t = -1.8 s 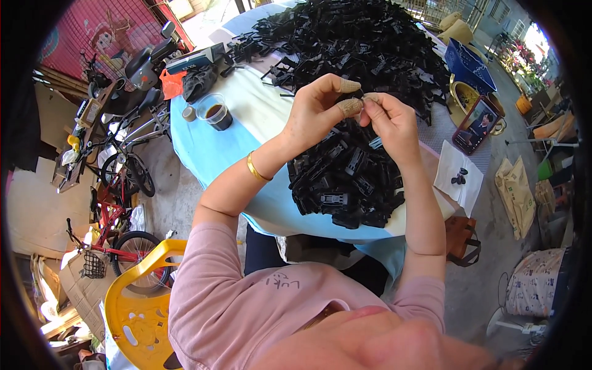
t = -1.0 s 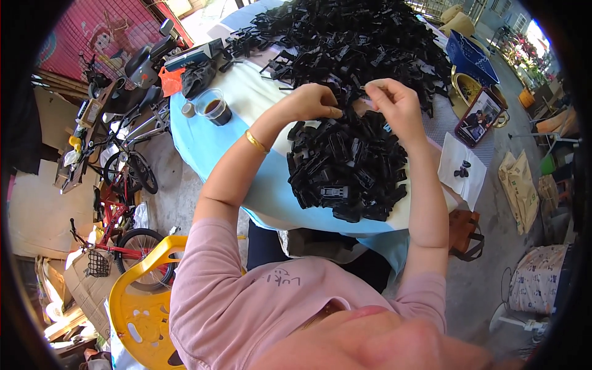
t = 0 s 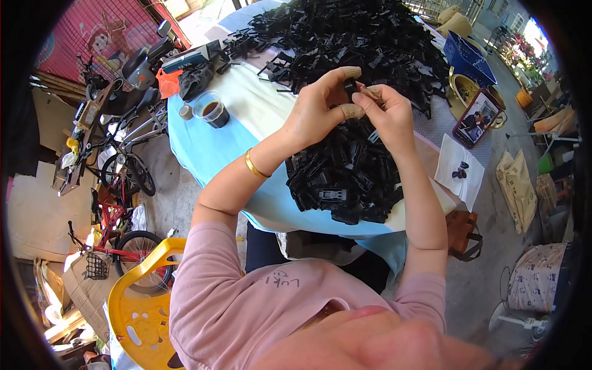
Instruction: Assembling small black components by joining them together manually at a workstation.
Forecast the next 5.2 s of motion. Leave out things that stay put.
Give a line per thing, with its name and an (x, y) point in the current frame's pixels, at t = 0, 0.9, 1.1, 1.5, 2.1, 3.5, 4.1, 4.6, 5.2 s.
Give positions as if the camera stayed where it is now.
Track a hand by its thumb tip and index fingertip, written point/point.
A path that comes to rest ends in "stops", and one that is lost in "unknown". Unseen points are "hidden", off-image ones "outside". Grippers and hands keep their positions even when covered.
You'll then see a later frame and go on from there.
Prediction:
small trimming knife with light blue handle: (374, 136) (372, 140) (367, 98) (384, 136) (380, 133) (367, 86) (369, 102) (369, 95) (374, 135)
small black plastic component: (351, 88) (342, 91) (353, 98) (356, 112) (356, 95) hidden hidden hidden hidden
small black plastic component: hidden hidden hidden hidden hidden (333, 96) (362, 95) (352, 99) (353, 98)
left hand: (361, 110)/(357, 72) (353, 101)/(353, 81) (356, 113)/(357, 71) (323, 144)/(361, 85) (356, 106)/(349, 98) (322, 99)/(334, 88) (343, 103)/(351, 95) (353, 117)/(359, 81) (336, 92)/(350, 86)
right hand: (359, 94)/(358, 92) (362, 96)/(355, 96) (354, 102)/(356, 90) (369, 106)/(365, 95) (372, 93)/(363, 87) (374, 84)/(370, 86) (352, 102)/(354, 84) (351, 97)/(349, 91) (364, 97)/(356, 82)

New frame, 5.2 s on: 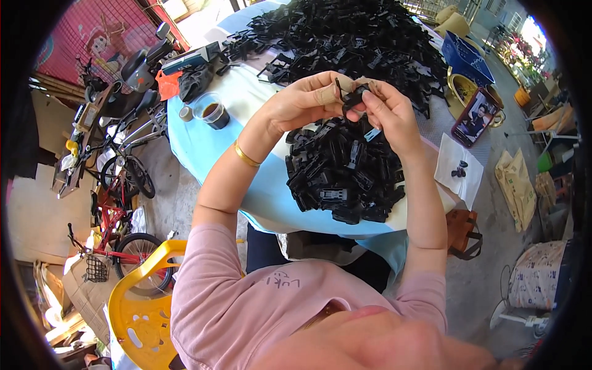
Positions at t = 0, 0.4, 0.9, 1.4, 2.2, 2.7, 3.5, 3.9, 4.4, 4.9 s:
small trimming knife with light blue handle: (373, 134) (369, 135) (371, 137) (367, 135) (376, 137) (366, 142) (358, 88) (344, 106) (377, 138) (374, 137)
small black plastic component: (352, 98) (351, 96) (344, 90) (343, 88) (346, 88) (341, 92) hidden hidden hidden hidden
small black plastic component: hidden hidden hidden hidden hidden hidden hidden (334, 84) (355, 95) (347, 89)
left hand: (335, 92)/(348, 86) (347, 104)/(343, 100) (350, 99)/(349, 81) (349, 93)/(346, 71) (354, 102)/(355, 79) (345, 101)/(346, 84) (324, 89)/(335, 74) (337, 90)/(342, 70) (357, 114)/(360, 79) (350, 100)/(349, 79)
right hand: (363, 97)/(354, 82) (363, 101)/(354, 80) (361, 99)/(352, 99) (359, 98)/(353, 94) (364, 93)/(355, 92) (358, 98)/(347, 97) (359, 92)/(357, 88) (345, 110)/(348, 104) (355, 96)/(364, 86) (361, 94)/(353, 96)

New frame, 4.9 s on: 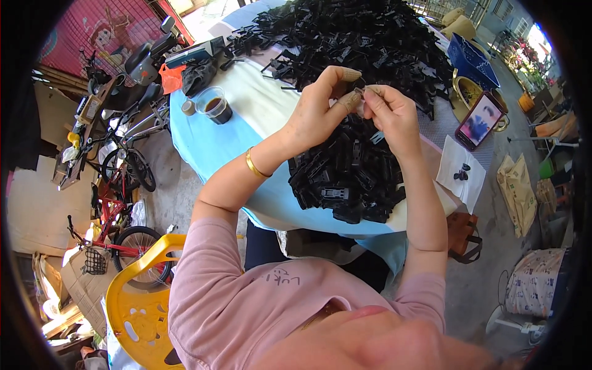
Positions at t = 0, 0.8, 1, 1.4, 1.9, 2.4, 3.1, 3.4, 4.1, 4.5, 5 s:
small trimming knife with light blue handle: (377, 137) (377, 129) (381, 97) (380, 138) (369, 142) (393, 124) (360, 100) (380, 93) (380, 135) stops
small black plastic component: hidden hidden hidden hidden hidden hidden (344, 84) (360, 83) (355, 88) (354, 90) (354, 84)
left hand: (355, 98)/(354, 78) (341, 77)/(355, 65) (356, 102)/(367, 80) (359, 103)/(364, 77) (356, 99)/(356, 82) (350, 93)/(353, 89) (344, 86)/(349, 79) (364, 100)/(365, 67) (359, 95)/(355, 79) (359, 97)/(353, 81) (357, 93)/(353, 74)
right hand: (366, 93)/(358, 95) (366, 99)/(369, 90) (366, 99)/(372, 90) (373, 91)/(362, 92) (363, 97)/(352, 96) (393, 78)/(383, 79) (357, 102)/(359, 94) (366, 94)/(369, 86) (368, 92)/(360, 92) stops

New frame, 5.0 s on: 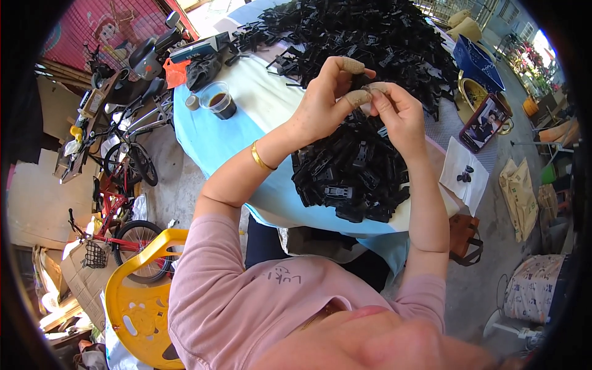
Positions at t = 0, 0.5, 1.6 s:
small trimming knife with light blue handle: (383, 132) (374, 98) (377, 138)
left hand: (362, 91)/(359, 72) (343, 70)/(359, 64) (362, 96)/(358, 75)

